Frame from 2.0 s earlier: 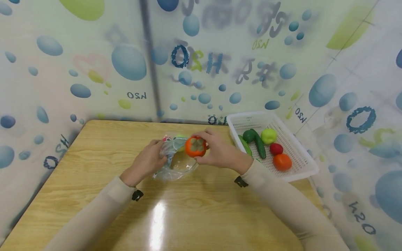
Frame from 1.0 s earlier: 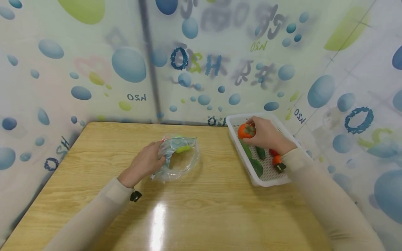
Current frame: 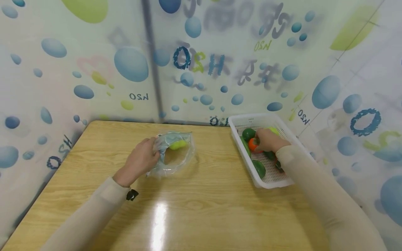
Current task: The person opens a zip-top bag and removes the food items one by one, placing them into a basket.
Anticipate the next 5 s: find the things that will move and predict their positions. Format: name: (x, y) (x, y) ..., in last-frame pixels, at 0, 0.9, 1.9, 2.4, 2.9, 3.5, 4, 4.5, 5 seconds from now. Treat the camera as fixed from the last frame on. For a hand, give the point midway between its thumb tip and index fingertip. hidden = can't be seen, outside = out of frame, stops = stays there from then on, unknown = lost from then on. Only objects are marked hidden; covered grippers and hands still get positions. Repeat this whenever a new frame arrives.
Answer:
yellow-green pear: (178, 144) (177, 144) (177, 147) (177, 148) (176, 151) (174, 156) (174, 157) (186, 146) (207, 127)
left hand: (154, 145) (155, 143) (162, 145) (163, 146) (163, 147) (162, 148) (161, 147) (158, 145) (155, 144)
right hand: (253, 145) (200, 142) (180, 150) (178, 154) (178, 157) (172, 154) (171, 158) (184, 145) (208, 127)

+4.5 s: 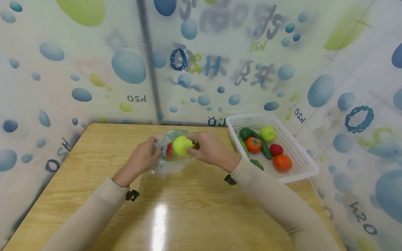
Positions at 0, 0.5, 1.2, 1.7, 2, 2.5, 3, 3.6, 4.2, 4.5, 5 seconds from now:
clear zip-top bag: (170, 153) (170, 151) (168, 153) (165, 154) (164, 154) (165, 155) (165, 155) (165, 156) (167, 158) (168, 160) (169, 162)
yellow-green pear: (183, 146) (204, 127) (249, 130) (257, 145) (261, 148) (264, 154) (264, 159) stops
left hand: (156, 146) (153, 145) (151, 148) (150, 150) (149, 150) (151, 147) (152, 150) (154, 150) (158, 151) (160, 152) (163, 153)
right hand: (182, 145) (205, 127) (249, 128) (258, 142) (262, 145) (265, 151) (257, 148) (221, 139) (180, 149) (174, 153) (173, 154)

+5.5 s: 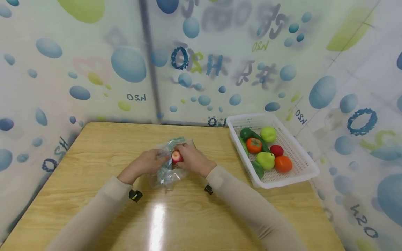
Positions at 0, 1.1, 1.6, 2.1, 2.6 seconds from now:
clear zip-top bag: (169, 164) (167, 158) stops
small red apple: (177, 157) (178, 148) (187, 144) (203, 142) (230, 146)
left hand: (163, 154) (159, 150) (157, 148) (155, 148) (152, 148)
right hand: (172, 157) (174, 150) (180, 144) (197, 142) (227, 147)

